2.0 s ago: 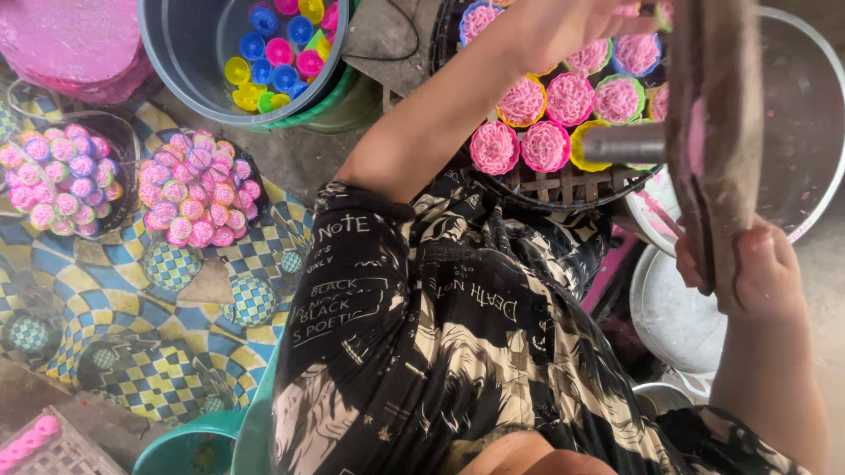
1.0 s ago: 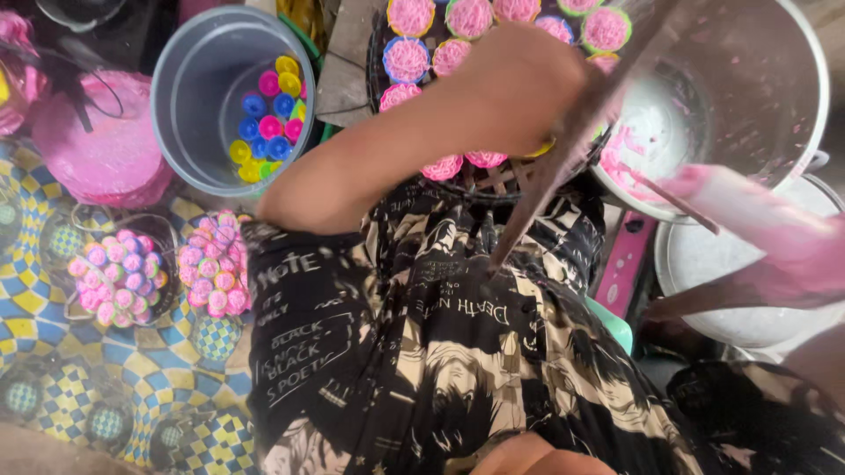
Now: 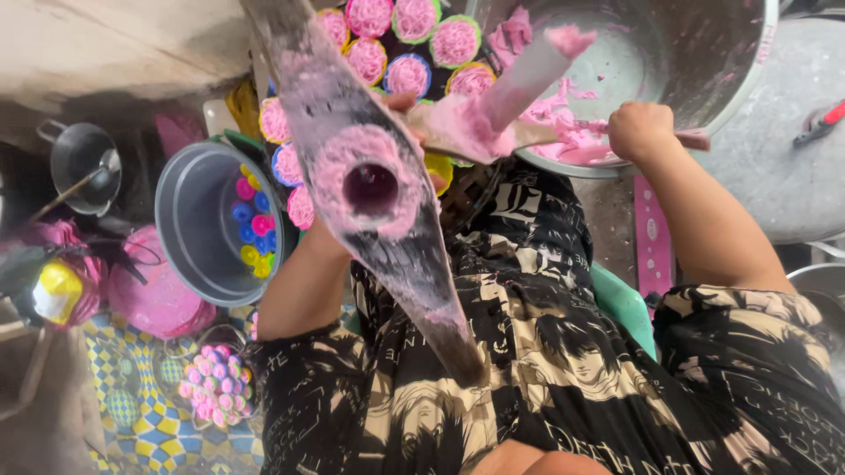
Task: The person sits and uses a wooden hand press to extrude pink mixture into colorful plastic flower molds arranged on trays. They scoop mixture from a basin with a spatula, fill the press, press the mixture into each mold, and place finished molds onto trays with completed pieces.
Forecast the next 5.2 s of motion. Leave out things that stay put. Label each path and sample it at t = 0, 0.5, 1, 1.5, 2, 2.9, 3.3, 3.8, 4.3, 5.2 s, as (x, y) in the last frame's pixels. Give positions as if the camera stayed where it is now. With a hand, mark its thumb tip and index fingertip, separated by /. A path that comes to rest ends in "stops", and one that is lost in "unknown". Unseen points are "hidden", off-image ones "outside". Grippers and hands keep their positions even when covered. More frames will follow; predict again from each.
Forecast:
wooden press half with metal cylinder: (370, 189) (431, 224) (463, 222) (471, 220) (473, 218) (462, 211) (450, 174) (517, 68) (524, 63) (534, 56)
wooden press half with white plunger: (473, 129) (495, 157) (509, 149) (508, 155) (513, 161) (507, 162) (505, 151) (507, 157) (509, 162) (525, 164)
wooden-handled spatula: (634, 132) (674, 104) (633, 139) (594, 167) (620, 148) (585, 145) (635, 103) (714, 28) (693, 102) (699, 53)
left hand: (390, 169)/(403, 118) (383, 157)/(443, 146) (457, 181)/(463, 147) (485, 213)/(482, 172) (486, 216)/(487, 181) (477, 214)/(474, 181) (471, 184)/(458, 144) (525, 100)/(520, 40) (523, 91)/(510, 54) (530, 94)/(518, 68)
right hand: (622, 130)/(621, 129) (647, 115)/(641, 114) (602, 151)/(594, 146) (561, 164)/(577, 162) (599, 144)/(591, 144) (558, 152)/(558, 155) (640, 107)/(637, 105) (752, 47)/(719, 23) (584, 92)/(573, 84) (562, 95)/(580, 83)

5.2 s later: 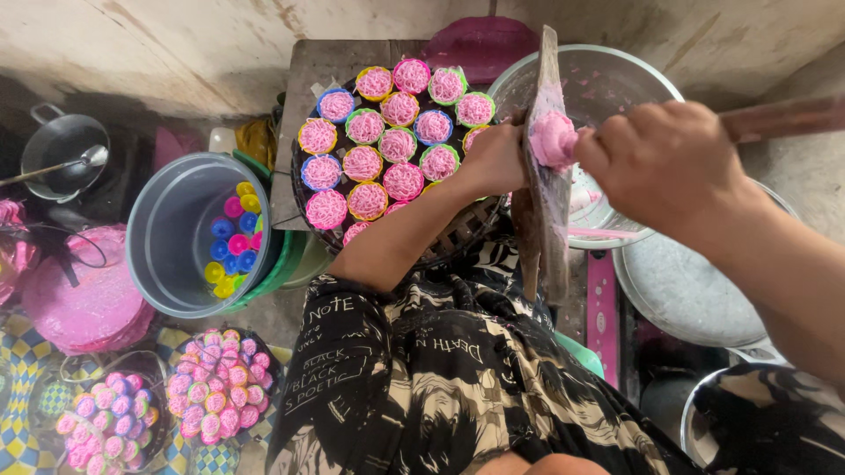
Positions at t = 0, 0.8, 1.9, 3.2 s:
wooden press half with metal cylinder: (547, 140) (548, 135) (486, 119) (442, 165)
wooden press half with white plunger: (526, 224) hidden (509, 225) (523, 101)
wooden-handled spatula: (693, 129) (658, 153) (611, 179) hidden
left hand: (539, 167)/(532, 147) (528, 154)/(522, 141) (501, 163)/(509, 132) (433, 180)/(426, 156)
right hand: (587, 150)/(601, 144) (647, 165)/(665, 159) (617, 193)/(625, 176) (515, 205)/(551, 105)

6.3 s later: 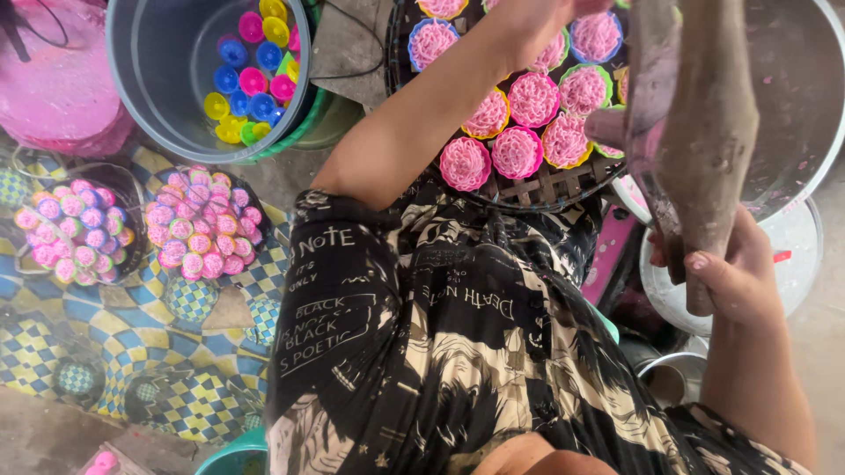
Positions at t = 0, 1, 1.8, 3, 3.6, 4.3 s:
wooden press half with metal cylinder: (647, 125) (736, 165) (744, 169) (673, 245) (565, 233) (563, 224)
wooden press half with white plunger: (710, 125) (807, 183) (814, 195) (720, 254) (588, 233) (590, 226)
gray-blue plastic basin: (209, 59) (209, 59) (209, 59) (209, 59) (219, 62) (178, 39)
right hand: (700, 261)/(682, 213) (690, 267)/(671, 233) (693, 269)/(675, 234) (675, 324)/(633, 307) (636, 263)/(595, 265) (631, 256)/(636, 231)

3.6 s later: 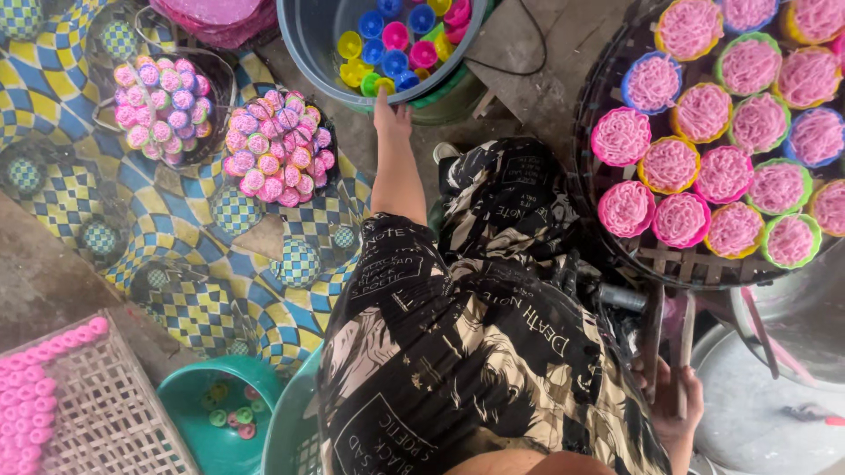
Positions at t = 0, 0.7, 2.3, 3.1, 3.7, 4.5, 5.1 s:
wooden press half with metal cylinder: (652, 317) (650, 307) (627, 305) stops
wooden press half with white plunger: (683, 330) (684, 322) (658, 320) stops
gray-blue plastic basin: (383, 13) outside (495, 31) stops
blue plastic flower mold: hidden hidden hidden outside outside (574, 81) (699, 190)
left hand: (370, 66)/(382, 71) (378, 58)/(377, 62) (496, 50)/(494, 20) (510, 49)/outside (522, 47)/outside (546, 92)/(546, 26) (716, 215)/(742, 163)
right hand: (693, 371)/(646, 354) (690, 362)/(702, 339) (663, 345)/(695, 325) (633, 341)/(651, 313) (659, 334)/(668, 317) (660, 357)/(672, 338) (697, 281)/(803, 225)

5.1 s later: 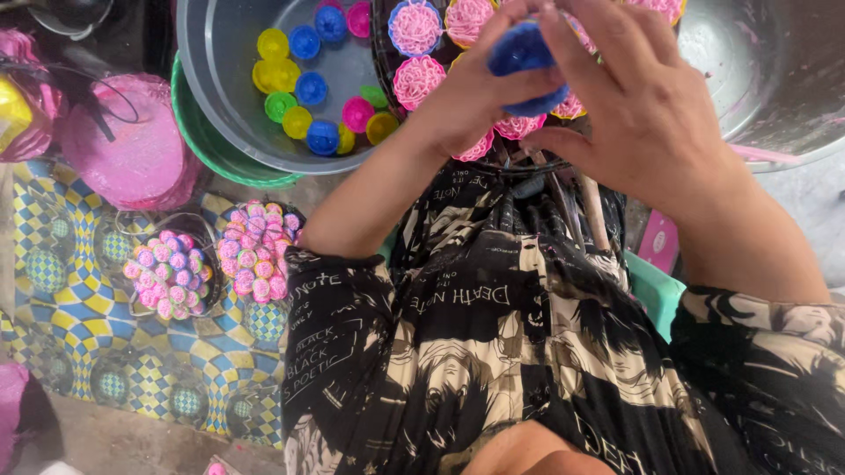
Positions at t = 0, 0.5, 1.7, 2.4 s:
blue plastic flower mold: (526, 63) (608, 124) (562, 144) (562, 141)
stack of colorful plastic molds: (528, 82) (485, 105) (412, 98) (341, 85)
left hand: (543, 75)/(539, 15) (440, 66)/(493, 55) (356, 74)/(402, 49) (275, 83)/(326, 49)
right hand: (552, 143)/(563, 37) (582, 161)/(634, 70) (542, 178)/(588, 115) (603, 180)/(653, 139)

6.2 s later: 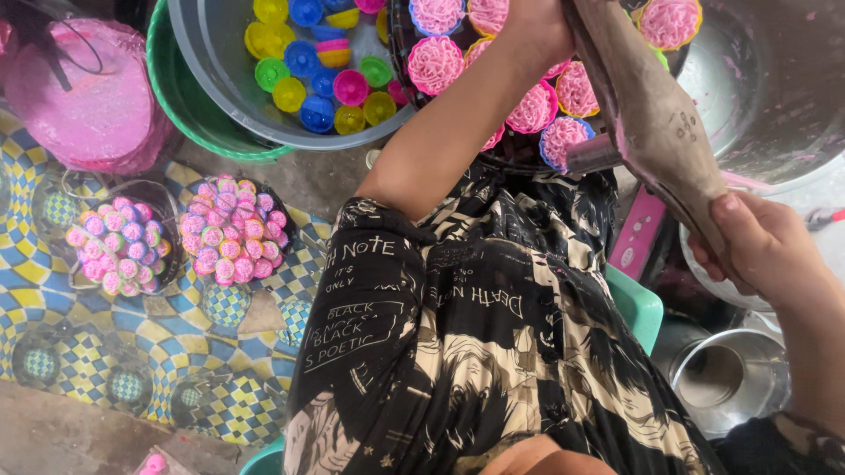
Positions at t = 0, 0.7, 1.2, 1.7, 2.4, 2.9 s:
wooden press half with metal cylinder: (623, 142) (756, 136) (626, 90) (468, 27) (396, 38) (392, 38)
wooden press half with white plunger: (664, 132) outside outside (801, 56) (685, 38) (679, 44)
left hand: outside (734, 119)/(750, 96) (596, 122)/(619, 74) (529, 39)/outside (459, 46)/(441, 15) (458, 55)/(437, 20)
right hand: (719, 191)/(693, 229) (837, 92)/outside (803, 183)/(844, 163) (644, 126)/(648, 111) (599, 119)/(609, 120) (579, 137)/(591, 133)

